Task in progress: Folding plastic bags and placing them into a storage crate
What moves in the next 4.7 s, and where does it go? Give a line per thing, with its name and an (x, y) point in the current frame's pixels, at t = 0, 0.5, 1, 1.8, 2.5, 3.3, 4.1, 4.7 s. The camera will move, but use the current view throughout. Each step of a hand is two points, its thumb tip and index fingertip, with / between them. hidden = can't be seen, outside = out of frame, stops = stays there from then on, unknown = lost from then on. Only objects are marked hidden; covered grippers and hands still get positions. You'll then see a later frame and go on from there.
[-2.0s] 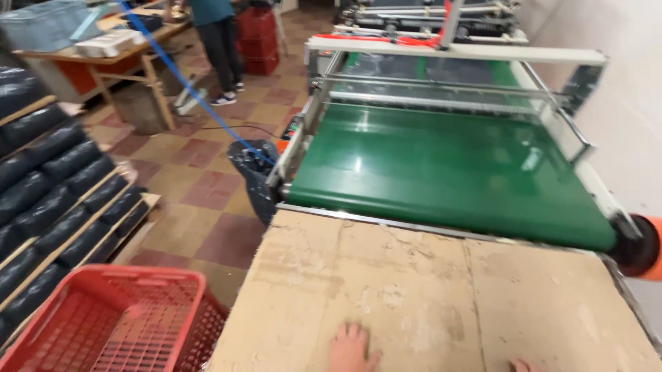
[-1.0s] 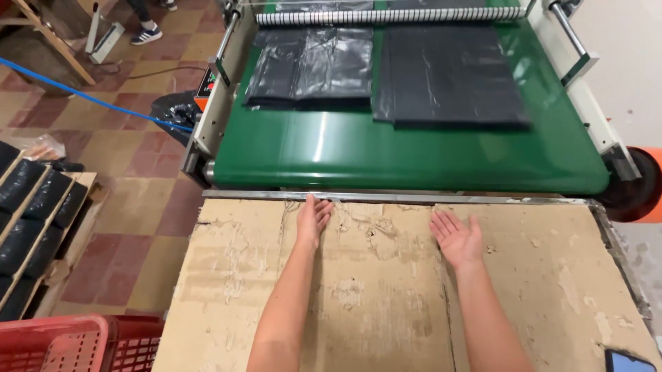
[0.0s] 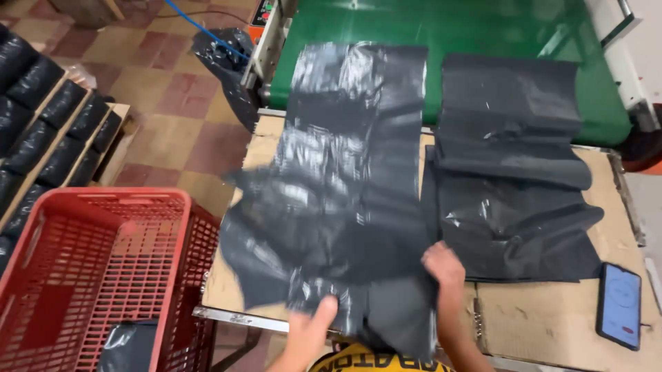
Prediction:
glossy black plastic bag: (341, 191) (335, 181) (348, 152) (337, 188) (327, 235) (355, 264) (353, 261) (308, 231)
left hand: (330, 297)/(318, 275) (358, 165)/(344, 156) (373, 192)/(364, 177) (270, 154)/(268, 171) (297, 276)/(289, 250) (315, 244)/(308, 247) (315, 226)/(309, 223) (447, 242)/(428, 242)
right hand: (432, 280)/(430, 266) (420, 175)/(428, 170) (406, 125)/(417, 129) (406, 263)/(399, 245) (348, 250)/(337, 229) (398, 279)/(396, 281) (393, 265)/(398, 253) (578, 232)/(599, 221)

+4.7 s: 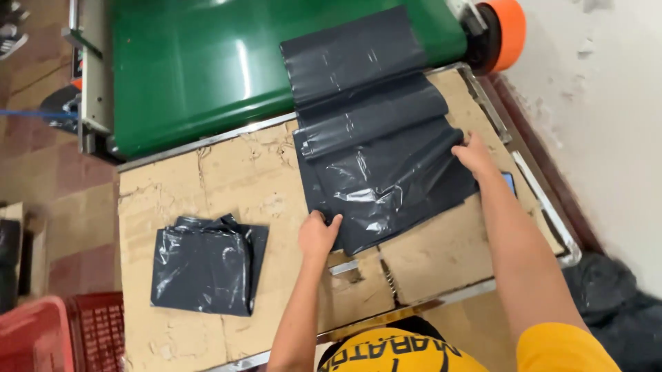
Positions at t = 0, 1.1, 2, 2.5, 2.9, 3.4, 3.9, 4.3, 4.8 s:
black plastic bag: (372, 134) (370, 147) (420, 265) (407, 232) (392, 216) (397, 205) (404, 247) (410, 245) (432, 272)
left hand: (336, 218)/(324, 223) (306, 236)/(299, 231) outside (321, 206)/(324, 202) (307, 166)/(299, 161) (373, 183)/(386, 183) (303, 229)/(323, 227) (377, 318)/(367, 307) (381, 233)/(394, 270)
right hand: (450, 152)/(466, 134) (437, 205)/(438, 193) (590, 311)/(579, 286) (507, 178)/(503, 171) (434, 140)/(445, 145) (423, 126)/(420, 108) (498, 255)/(477, 250) (412, 314)/(396, 285) (453, 318)/(440, 313)

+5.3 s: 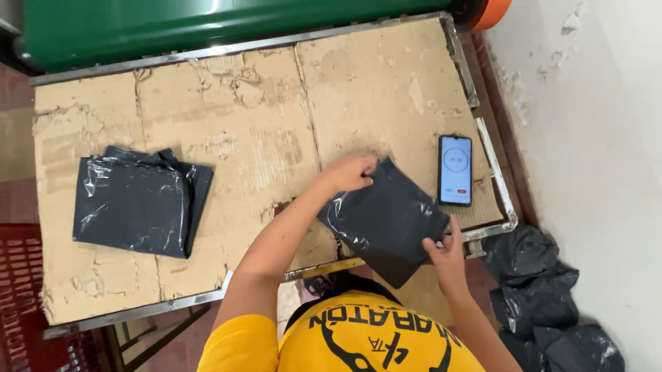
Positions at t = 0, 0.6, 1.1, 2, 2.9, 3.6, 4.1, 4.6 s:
glossy black plastic bag: (142, 203) (142, 203) (142, 203) (140, 218) hidden hidden hidden hidden
black plastic bag: (386, 220) (393, 222) (325, 203) (148, 206) (3, 318) outside stops
glossy black plastic bag: hidden hidden hidden hidden hidden outside outside (57, 20)
left hand: (370, 180)/(368, 174) (378, 178)/(383, 145) (180, 176)/(188, 169) (89, 187)/(94, 187) outside (73, 301)/(73, 299) (156, 249)/(159, 253) (189, 203)/(191, 201)
right hand: (428, 239)/(448, 218) (425, 240)/(446, 213) (348, 186)/(352, 173) (139, 184)/(137, 166) outside (210, 154)/(210, 149) (205, 81)/(216, 80) (166, 121)/(193, 122)

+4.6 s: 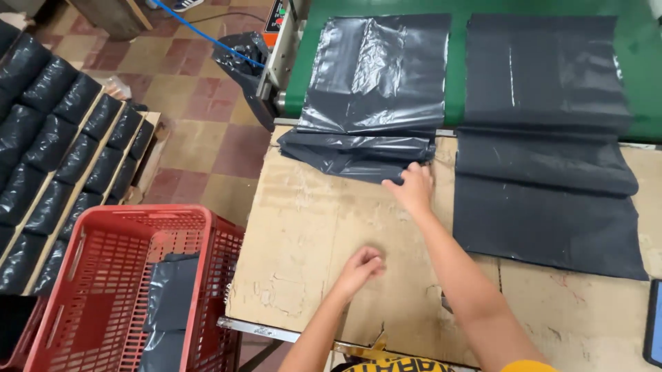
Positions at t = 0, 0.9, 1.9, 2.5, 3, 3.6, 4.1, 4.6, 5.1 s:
glossy black plastic bag: (370, 98) (342, 241) outside (376, 206) (375, 192) (360, 238) (360, 248) (364, 299) (366, 282)
left hand: (379, 257)/(379, 255) (288, 310)/(267, 287) outside (314, 159)/(305, 163) (364, 178)/(360, 175) (301, 195)/(292, 193) (341, 259)/(325, 222) (347, 316)/(345, 316) (321, 260)/(315, 252)
right hand: (384, 181)/(402, 186) (421, 319)/(426, 307) outside (434, 147)/(446, 145) (420, 139)/(431, 132) (439, 289)/(425, 272) (381, 242)/(395, 213) (347, 355)/(346, 332) (472, 297)/(470, 293)

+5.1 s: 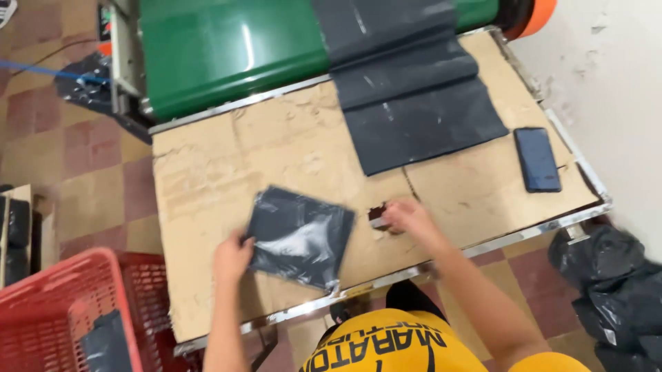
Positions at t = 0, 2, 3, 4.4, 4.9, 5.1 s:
glossy black plastic bag: (300, 238) (260, 248) stops
black plastic bag: (409, 77) (471, 217) (423, 160) (464, 210) (484, 199) (496, 214)
left hand: (253, 239)/(245, 236) (445, 342)/(454, 308) (366, 116)/(354, 97) (465, 185)/(447, 204) (453, 171)/(435, 163) (465, 182)/(458, 181)
right hand: (392, 205)/(391, 204) outside/(657, 211) (447, 85)/(445, 72) (454, 268)/(454, 244) (506, 234)/(483, 235) (506, 251)/(495, 253)

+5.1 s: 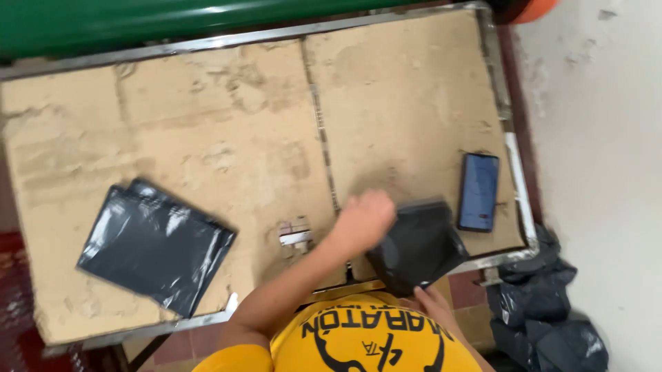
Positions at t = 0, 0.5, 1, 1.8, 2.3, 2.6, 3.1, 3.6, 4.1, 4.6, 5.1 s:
glossy black plastic bag: (155, 248) (155, 248) (174, 244) hidden hidden hidden hidden hidden hidden hidden hidden
black plastic bag: (416, 246) (207, 240) (172, 243) outside outside stops
glossy black plastic bag: hidden hidden hidden hidden hidden outside outside (67, 17) outside (2, 321) outside
left hand: (389, 213)/(382, 210) (124, 258)/(113, 252) (144, 204)/(124, 199) outside outside (127, 242)/(128, 237) (215, 192)/(218, 190) (195, 225)/(196, 227) (115, 217)/(159, 199) (101, 320)/(89, 301) outside
right hand: (417, 282)/(410, 275) (287, 247)/(278, 236) (196, 257)/(223, 231) outside outside (245, 177)/(245, 172) (259, 55)/(266, 55) (200, 78)/(214, 85) (187, 224)/(205, 193) (270, 282)/(280, 267) (318, 352)/(303, 325)

